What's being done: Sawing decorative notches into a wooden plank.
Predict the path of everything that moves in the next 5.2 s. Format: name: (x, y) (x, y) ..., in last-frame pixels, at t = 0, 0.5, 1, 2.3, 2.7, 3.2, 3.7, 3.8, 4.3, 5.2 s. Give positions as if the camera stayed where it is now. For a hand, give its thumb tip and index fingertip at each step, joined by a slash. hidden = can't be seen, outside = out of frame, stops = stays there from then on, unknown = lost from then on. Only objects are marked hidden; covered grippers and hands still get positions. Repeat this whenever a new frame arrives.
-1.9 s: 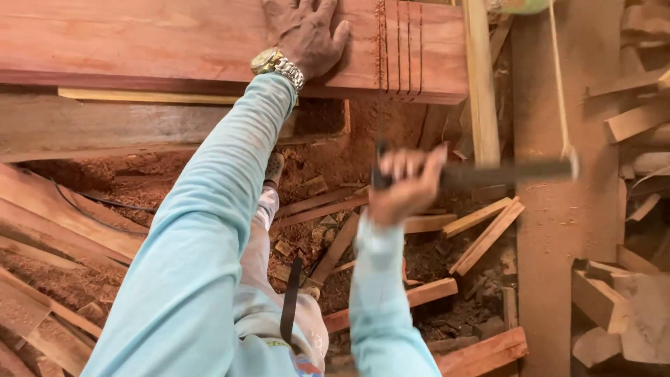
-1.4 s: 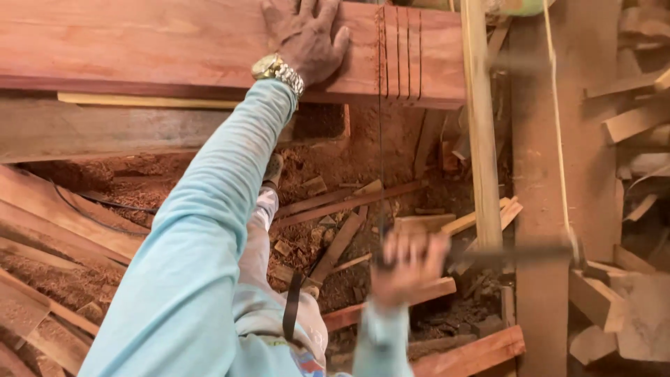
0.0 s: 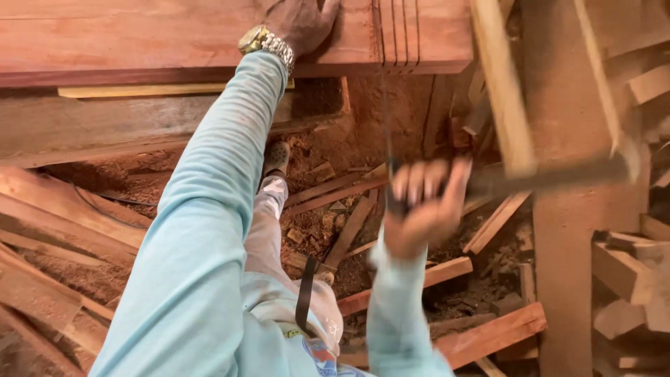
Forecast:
wooden frame saw with dark handle: (505, 94) (503, 55) (483, 39) (498, 60) (470, 51) (476, 81) (483, 112) (478, 55) (471, 86) (501, 104)
right hand: (467, 179)/(445, 193) (466, 120)/(440, 137) (450, 114)/(427, 132) (451, 145)/(451, 144) (430, 126)/(425, 132) (430, 175)/(431, 177) (437, 230)/(429, 235) (427, 108)/(423, 114) (424, 189)/(405, 204) (454, 224)/(460, 214)

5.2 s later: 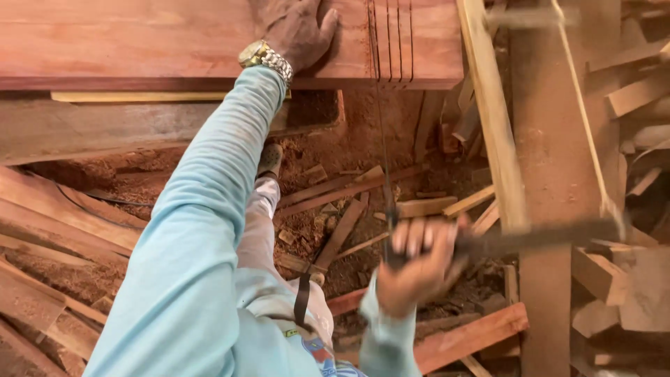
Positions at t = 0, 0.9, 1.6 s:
wooden frame saw with dark handle: (496, 126) (471, 71) (492, 82)
right hand: (451, 237)/(456, 228) (424, 144)/(432, 140) (442, 134)/(447, 131)

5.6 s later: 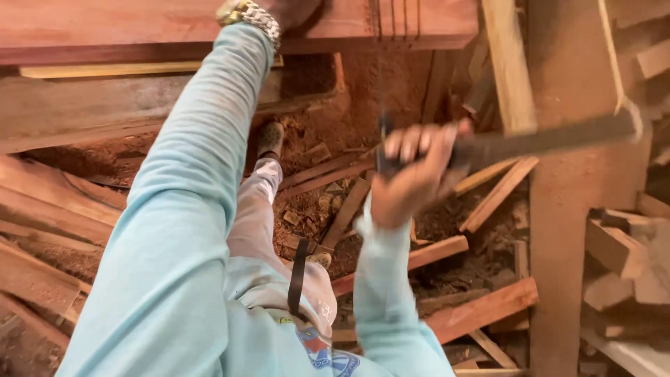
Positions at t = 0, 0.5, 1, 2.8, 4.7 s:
wooden frame saw with dark handle: (511, 75) (513, 48) (492, 40) (500, 26) (500, 132)
right hand: (445, 146)/(454, 140) (446, 105)/(452, 99) (434, 122)/(438, 120) (439, 99)/(449, 97) (443, 271)/(450, 257)

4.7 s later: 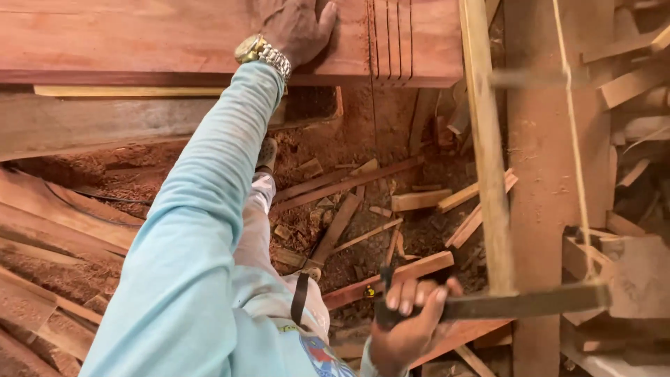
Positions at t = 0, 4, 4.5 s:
wooden frame saw with dark handle: (489, 152) (480, 137) outside
left hand: (333, 4)/outside (330, 4)/(324, 3) outside
right hand: (440, 277)/(447, 264) (434, 255)/(439, 246) (407, 79)/(409, 83)

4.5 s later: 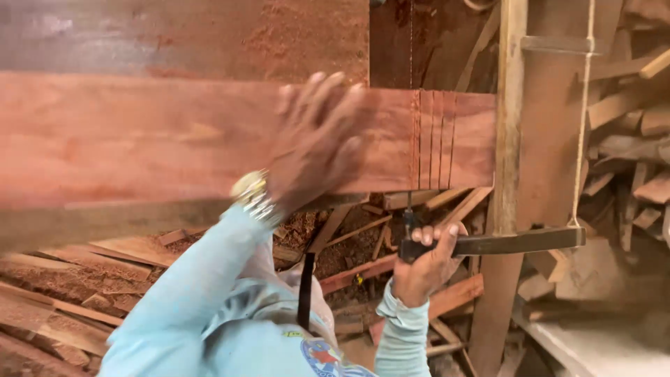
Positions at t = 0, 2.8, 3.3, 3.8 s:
wooden frame saw with dark handle: (509, 126) (542, 121) (558, 115) (510, 90)
right hand: (455, 228)/(455, 227) (444, 211)/(449, 211) (447, 207)/(451, 209) (444, 199)/(450, 205)

